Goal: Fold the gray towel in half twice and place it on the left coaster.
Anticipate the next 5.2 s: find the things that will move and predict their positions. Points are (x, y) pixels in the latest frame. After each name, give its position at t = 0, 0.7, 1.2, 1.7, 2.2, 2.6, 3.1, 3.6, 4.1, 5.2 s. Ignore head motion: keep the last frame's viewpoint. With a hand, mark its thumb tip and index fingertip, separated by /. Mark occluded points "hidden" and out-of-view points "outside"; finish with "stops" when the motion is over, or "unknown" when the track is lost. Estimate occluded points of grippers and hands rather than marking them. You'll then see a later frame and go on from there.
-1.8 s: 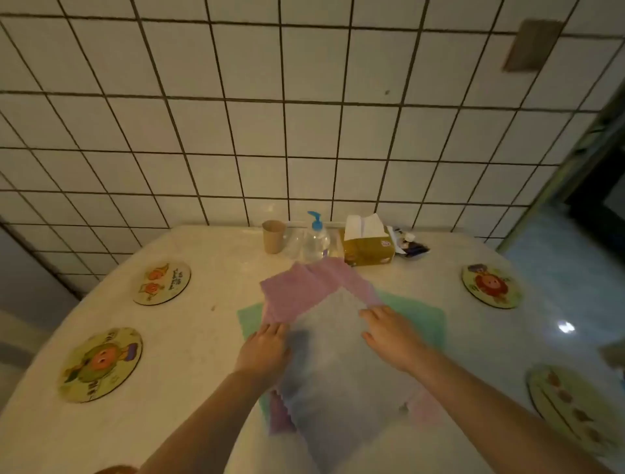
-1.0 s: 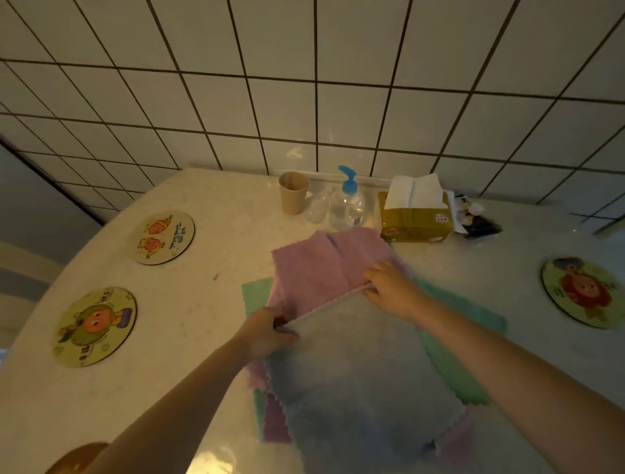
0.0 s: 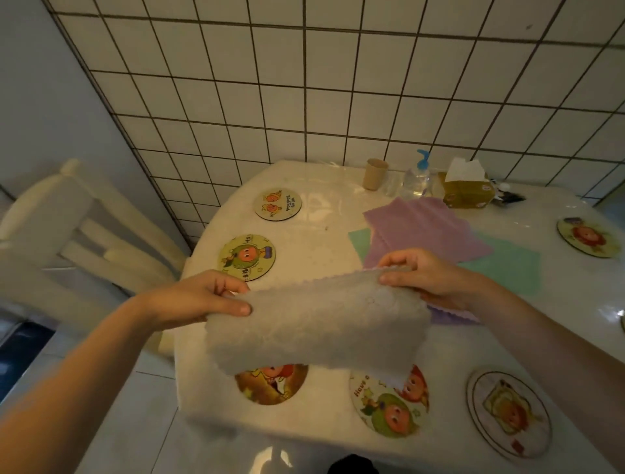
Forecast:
gray and purple two-sided towel: (320, 324) (298, 316) (299, 313) (297, 311) (295, 310) (296, 281) (298, 281) (296, 281) (296, 281) (299, 335)
left hand: (249, 310)/(256, 314) (258, 260)/(254, 257) (258, 280)/(257, 268) (255, 383)/(264, 372) (243, 369)/(244, 371) (243, 278)/(245, 278) (249, 268)/(247, 270) (239, 266)/(234, 263) (277, 328)/(275, 308) (305, 371)/(313, 351)
right hand: (380, 283)/(375, 279) (337, 256)/(337, 257) (342, 264)/(335, 257) (351, 374)/(351, 366) (356, 354)/(355, 354) (352, 271)/(350, 267) (343, 256)/(342, 253) (348, 247)/(348, 246) (349, 308)/(328, 298) (337, 327)/(310, 322)

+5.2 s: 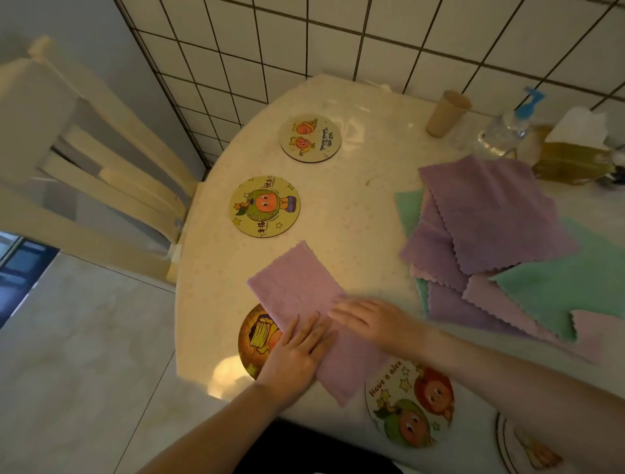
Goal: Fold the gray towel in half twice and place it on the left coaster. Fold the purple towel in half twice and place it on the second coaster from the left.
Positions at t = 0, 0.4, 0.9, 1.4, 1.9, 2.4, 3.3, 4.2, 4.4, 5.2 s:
gray and purple two-sided towel: (317, 318) (313, 308) (291, 280) (291, 285) (291, 284) (293, 287) (301, 144) (311, 136) stops
left hand: (319, 360)/(330, 336) (311, 339)/(323, 317) (272, 293)/(280, 297) (271, 303)/(259, 302) (293, 328)/(288, 296) (256, 286)/(248, 266) (268, 133)/(268, 133) (274, 120)/(266, 116) (280, 127)/(280, 124) (454, 272)/(464, 256)
right hand: (365, 320)/(333, 308) (362, 323)/(329, 313) (317, 263)/(326, 269) (320, 271)/(325, 271) (331, 323)/(319, 288) (319, 275)/(324, 259) (330, 145)/(334, 140) (358, 141)/(360, 138) (379, 170)/(378, 167) (488, 281)/(489, 275)

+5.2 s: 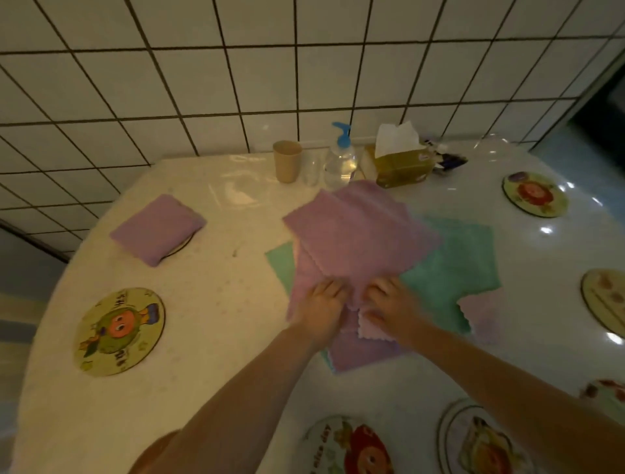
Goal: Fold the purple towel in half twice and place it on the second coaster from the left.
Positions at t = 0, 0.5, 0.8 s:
purple and gray two-sided towel: (361, 235) (362, 231) (353, 221)
left hand: (339, 316)/(345, 293) (338, 290)/(343, 272) (321, 241)/(327, 229)
right hand: (371, 313)/(371, 304) (358, 283)/(358, 288) (389, 224)/(388, 225)

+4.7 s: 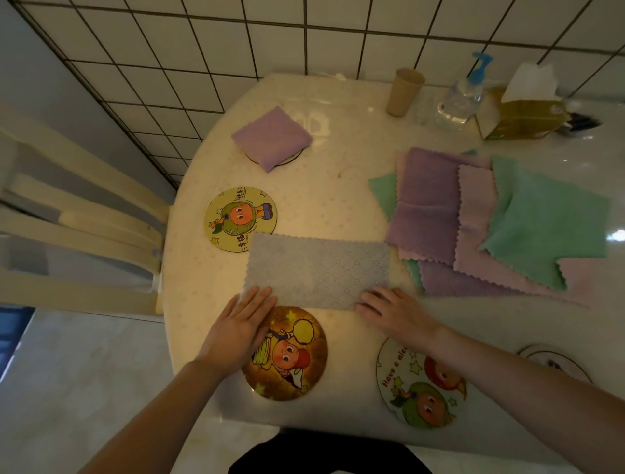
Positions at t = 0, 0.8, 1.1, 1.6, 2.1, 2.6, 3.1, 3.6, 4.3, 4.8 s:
purple and gray two-sided towel: (317, 272) (330, 330) (330, 322) (311, 298) (314, 298) (314, 297) (317, 299) (318, 303) (229, 206) (235, 216)
left hand: (270, 322)/(272, 297) (321, 381)/(327, 358) (315, 361)/(326, 339) (290, 313)/(295, 326) (297, 313)/(296, 325) (300, 322)/(295, 292) (286, 293)/(274, 273) (288, 292)/(285, 286) (202, 202)/(203, 202) (210, 206)/(202, 206)
right hand: (385, 320)/(361, 307) (390, 336)/(351, 328) (386, 334)/(352, 331) (339, 289)/(349, 298) (341, 289)/(350, 297) (339, 338)/(322, 320) (349, 286)/(349, 275) (328, 277)/(322, 264) (271, 206)/(276, 200) (281, 215)/(280, 216)

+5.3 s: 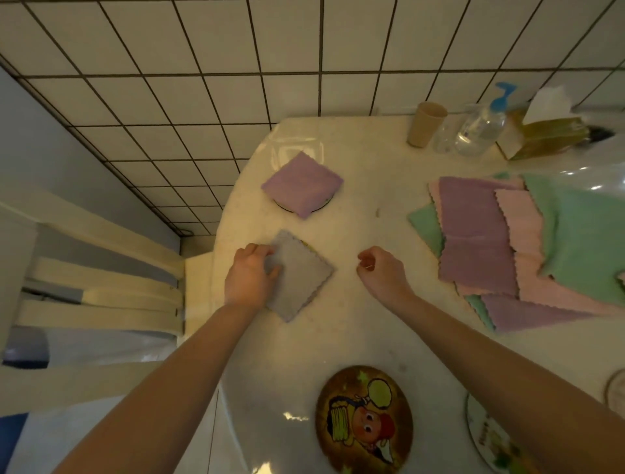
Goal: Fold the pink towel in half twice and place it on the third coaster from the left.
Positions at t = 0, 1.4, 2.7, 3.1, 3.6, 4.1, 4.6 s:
pink and green two-sided towel: (583, 235) (596, 206) (428, 420) (420, 382) (408, 367) (407, 363) (418, 369)
left hand: (276, 264)/(272, 249) (551, 228)/(545, 217) outside (351, 383)/(347, 387) (340, 351)/(339, 362) (338, 341)/(334, 350) (409, 442)/(408, 399)
right hand: (362, 265)/(361, 255) outside outside (518, 362)/(513, 356) (483, 330)/(488, 328) (482, 325)/(486, 326) (492, 428)/(453, 405)

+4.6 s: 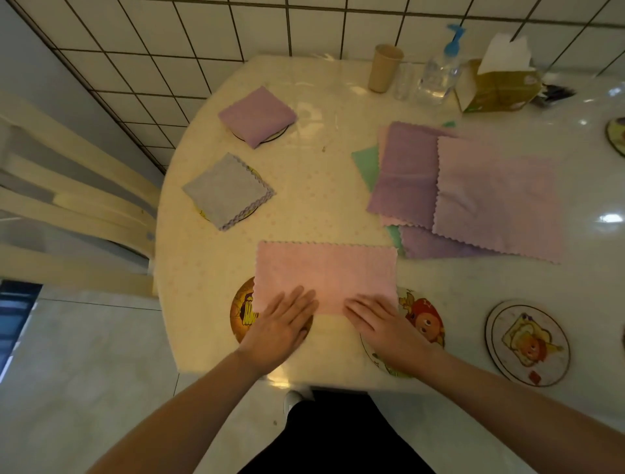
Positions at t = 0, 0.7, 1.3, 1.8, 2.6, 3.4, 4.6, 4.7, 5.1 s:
pink and green two-sided towel: (326, 277) (325, 279) (325, 313) (324, 315) (309, 304) (288, 298) stops
left hand: (305, 330)/(314, 300) (247, 328)/(274, 298) (279, 360)/(294, 328) (345, 362)/(344, 336) (332, 342)/(338, 324) (273, 312)/(282, 321) (278, 325)/(256, 315) (265, 322)/(254, 316) (262, 299)/(246, 309)
right hand: (375, 324)/(349, 306) (405, 328)/(368, 309) (390, 385)/(368, 376) (390, 298)/(362, 305) (382, 307)/(357, 298) (287, 269)/(300, 264) (328, 276)/(317, 261) (317, 270)/(314, 256) (313, 280)/(326, 283)

